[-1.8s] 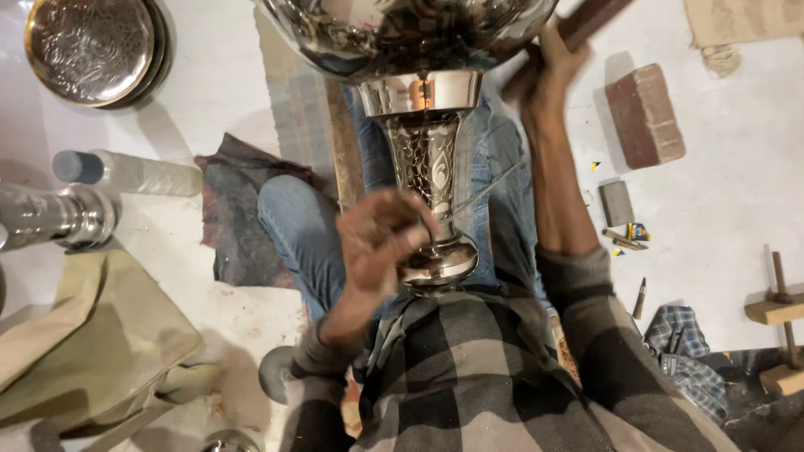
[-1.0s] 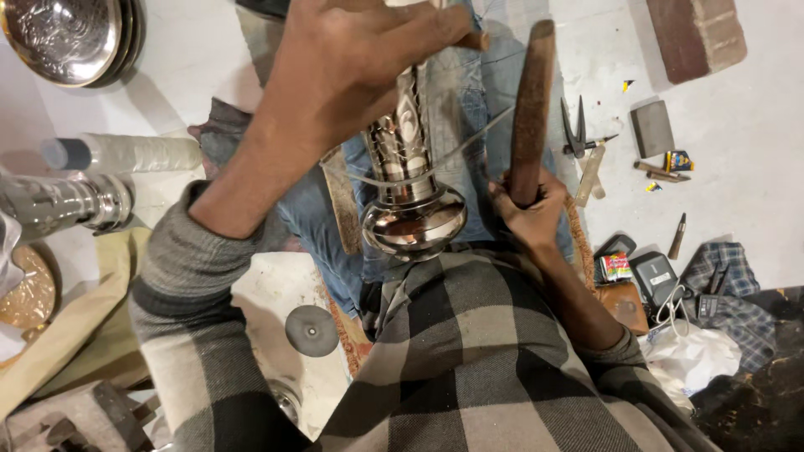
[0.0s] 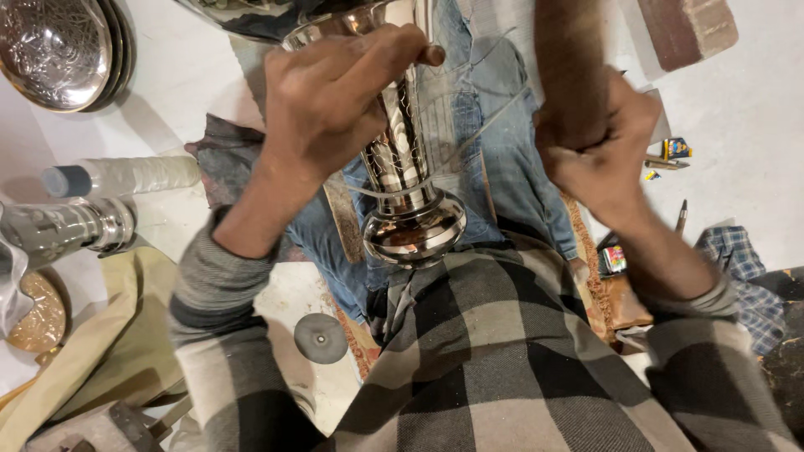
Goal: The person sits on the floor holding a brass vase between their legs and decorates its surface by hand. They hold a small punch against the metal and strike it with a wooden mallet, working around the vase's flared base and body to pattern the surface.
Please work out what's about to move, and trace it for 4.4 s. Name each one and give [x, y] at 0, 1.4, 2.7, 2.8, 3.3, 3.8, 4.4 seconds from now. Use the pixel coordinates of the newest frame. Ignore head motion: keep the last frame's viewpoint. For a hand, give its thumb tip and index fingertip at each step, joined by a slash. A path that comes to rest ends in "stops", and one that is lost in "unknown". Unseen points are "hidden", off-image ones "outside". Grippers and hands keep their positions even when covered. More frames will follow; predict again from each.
small metal punch: [430, 54] hidden [396, 81] [396, 75] [399, 48] [393, 68] hidden
wooden mallet stick: [572, 63] [433, 46] [566, 74] [441, 49] [486, 26] [545, 17] [416, 24]
left hand: [370, 57]/[411, 40] [354, 76]/[386, 53] [355, 89]/[366, 78] [352, 96]/[367, 81] [352, 94]/[369, 69] [348, 57]/[373, 49] [352, 80]/[366, 62]
right hand: [556, 126]/[573, 112] [544, 105]/[567, 69] [571, 114]/[602, 85] [553, 106]/[584, 69] [523, 85]/[543, 54] [541, 106]/[567, 99] [552, 92]/[567, 47]

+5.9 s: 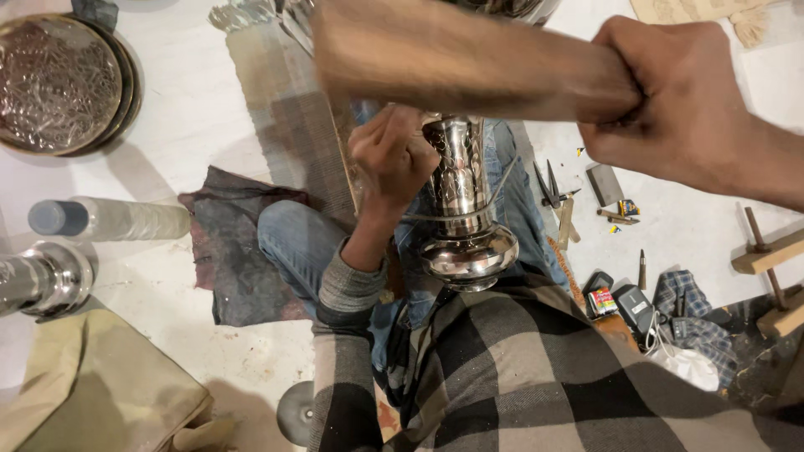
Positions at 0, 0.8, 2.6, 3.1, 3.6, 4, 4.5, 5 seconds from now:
large shiny engraved metal vase: [457, 141] [457, 141] hidden [443, 97] [467, 148] stops
small metal punch: hidden [427, 115] [415, 225] [453, 241] [501, 68] [541, 88] [551, 101] [533, 96]
wooden mallet stick: [477, 63] [492, 68] hidden outside [570, 203] [524, 174] [536, 169] [592, 113]
left hand: [410, 123]/[425, 100] [409, 107]/[419, 95] [433, 232]/[414, 216] [470, 247]/[455, 225] [484, 78]/[506, 47] [475, 96]/[541, 70] [503, 90]/[549, 84] [485, 94]/[526, 78]

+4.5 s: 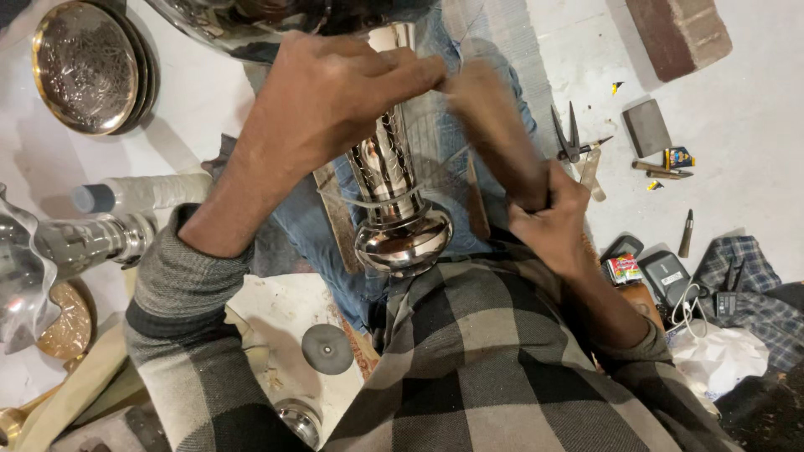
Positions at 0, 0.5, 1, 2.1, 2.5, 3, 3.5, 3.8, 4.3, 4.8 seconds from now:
small metal punch: [440, 84] [421, 78] hidden hidden hidden [398, 88] [389, 87] [383, 86] [375, 85] hidden
wooden mallet stick: [502, 136] [538, 76] [445, 64] [452, 71] [426, 65] [495, 88] [472, 96] [369, 69] [495, 50] [448, 71]
left hand: [383, 76]/[428, 66] [368, 81]/[400, 62] [367, 80]/[400, 65] [377, 80]/[396, 75] [360, 98]/[378, 76] [364, 82]/[382, 72] [357, 104]/[362, 92] [340, 112]/[356, 86] [331, 76]/[358, 71] [350, 90]/[368, 89]
right hand: [512, 193]/[529, 183] [528, 150]/[546, 137] [516, 143]/[532, 117] [525, 137]/[545, 125] [515, 133]/[536, 117] [499, 178]/[514, 171] [534, 142]/[553, 114] [499, 114]/[511, 73] [510, 136]/[528, 130] [534, 128]/[549, 96]

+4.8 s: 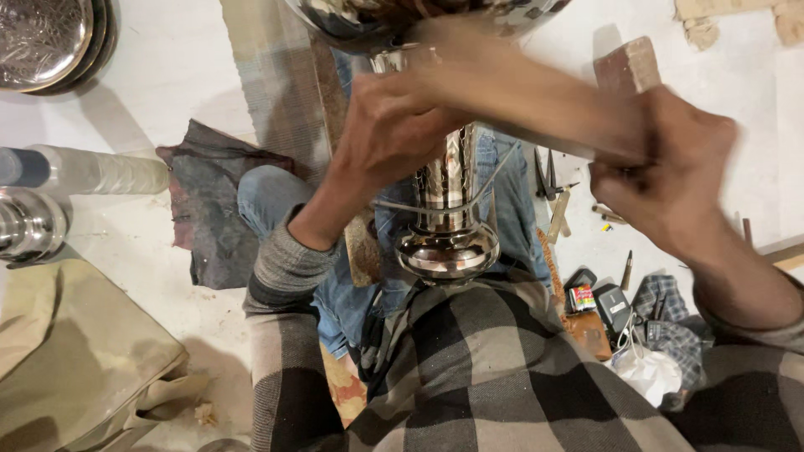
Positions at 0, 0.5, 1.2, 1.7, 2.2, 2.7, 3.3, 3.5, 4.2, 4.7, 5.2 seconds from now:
small metal punch: hidden hidden hidden hidden [299, 108] [283, 233] [364, 242] [423, 236] [409, 202] [426, 199] [522, 191]
wooden mallet stick: [534, 94] [488, 56] [524, 120] [450, 55] [635, 62] [515, 174] [522, 177] [523, 172] [598, 171] [551, 186] [541, 193]
left hand: [456, 91]/[484, 93] [420, 109]/[449, 81] [455, 104]/[458, 97] [414, 105]/[440, 83] [325, 107]/[308, 97] [280, 209]/[282, 214] [378, 227]/[378, 204] [438, 234]/[427, 215] [426, 213]/[405, 195] [444, 215]/[422, 187] [497, 209]/[530, 182]
right hand: [610, 157]/[634, 130] [598, 128]/[618, 87] [617, 144]/[637, 118] [595, 127]/[613, 62] [534, 137]/[552, 141] [481, 213]/[476, 212] [489, 209]/[483, 205] [487, 210]/[482, 208] [541, 207]/[547, 204] [524, 225]/[526, 225] [521, 238]/[529, 230]

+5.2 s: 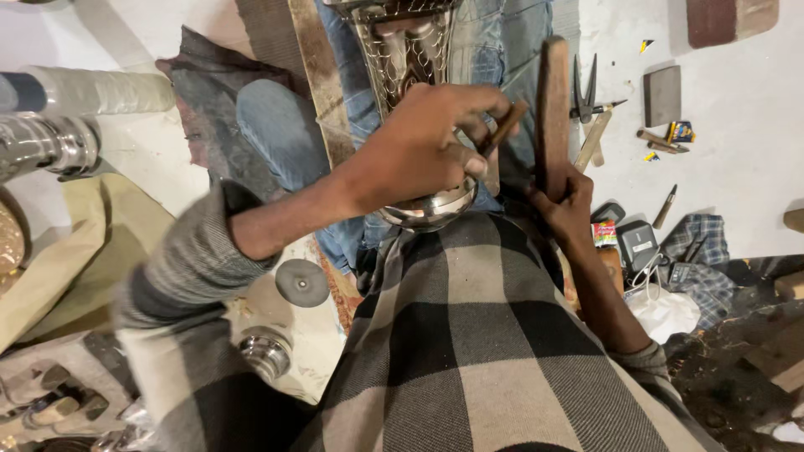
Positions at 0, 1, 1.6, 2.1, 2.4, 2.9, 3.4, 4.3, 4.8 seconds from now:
small metal punch: [499, 134] [508, 157] [506, 160] [506, 170] [503, 163] [503, 170] [502, 178] [492, 183] [494, 183]
wooden mallet stick: [553, 123] [575, 173] [588, 181] [615, 162] [588, 170] [577, 158] [587, 166] [591, 177] [659, 151]
left hand: [468, 156]/[510, 124] [479, 167]/[522, 132] [482, 173]/[525, 145] [477, 180]/[506, 170] [472, 172]/[508, 165] [474, 166]/[506, 167] [461, 180]/[495, 172] [432, 167]/[510, 166] [438, 179]/[495, 173]
right hand: [521, 176]/[533, 166] [586, 232]/[596, 184] [576, 241]/[591, 199] [571, 240]/[592, 200] [574, 231]/[593, 183] [574, 224]/[592, 186] [565, 231]/[591, 194] [574, 217]/[592, 198] [571, 228]/[586, 213]

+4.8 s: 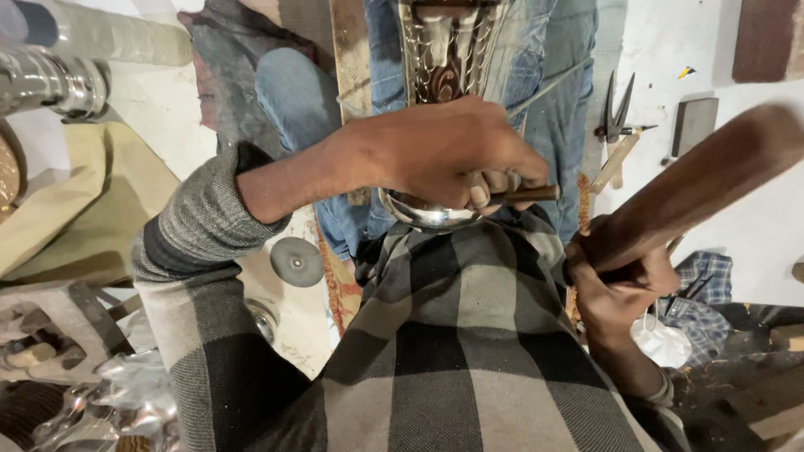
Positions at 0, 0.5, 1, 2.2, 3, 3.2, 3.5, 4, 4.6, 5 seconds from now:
small metal punch: [518, 195] [507, 173] [509, 209] [498, 195] [482, 199] [484, 190] [488, 187] [477, 213] [472, 189] [479, 201]
wooden mallet stick: [691, 186] [586, 163] [616, 250] [690, 166] [586, 197] [601, 197] [631, 171] [661, 271] [710, 198] [601, 189]
left hand: [459, 181]/[520, 184] [450, 172]/[513, 165] [466, 184]/[530, 193] [462, 177]/[527, 173] [445, 183]/[512, 188] [433, 182]/[492, 186] [435, 177]/[495, 176] [444, 194]/[474, 224] [428, 183]/[487, 185] [441, 192]/[483, 190]
right hand: [584, 250]/[603, 237] [606, 242]/[629, 190] [583, 245]/[600, 241] [589, 234]/[607, 218] [601, 241]/[629, 222] [616, 233]/[651, 204] [606, 233]/[631, 205] [618, 247]/[641, 231] [613, 235]/[642, 227] [599, 218]/[646, 212]

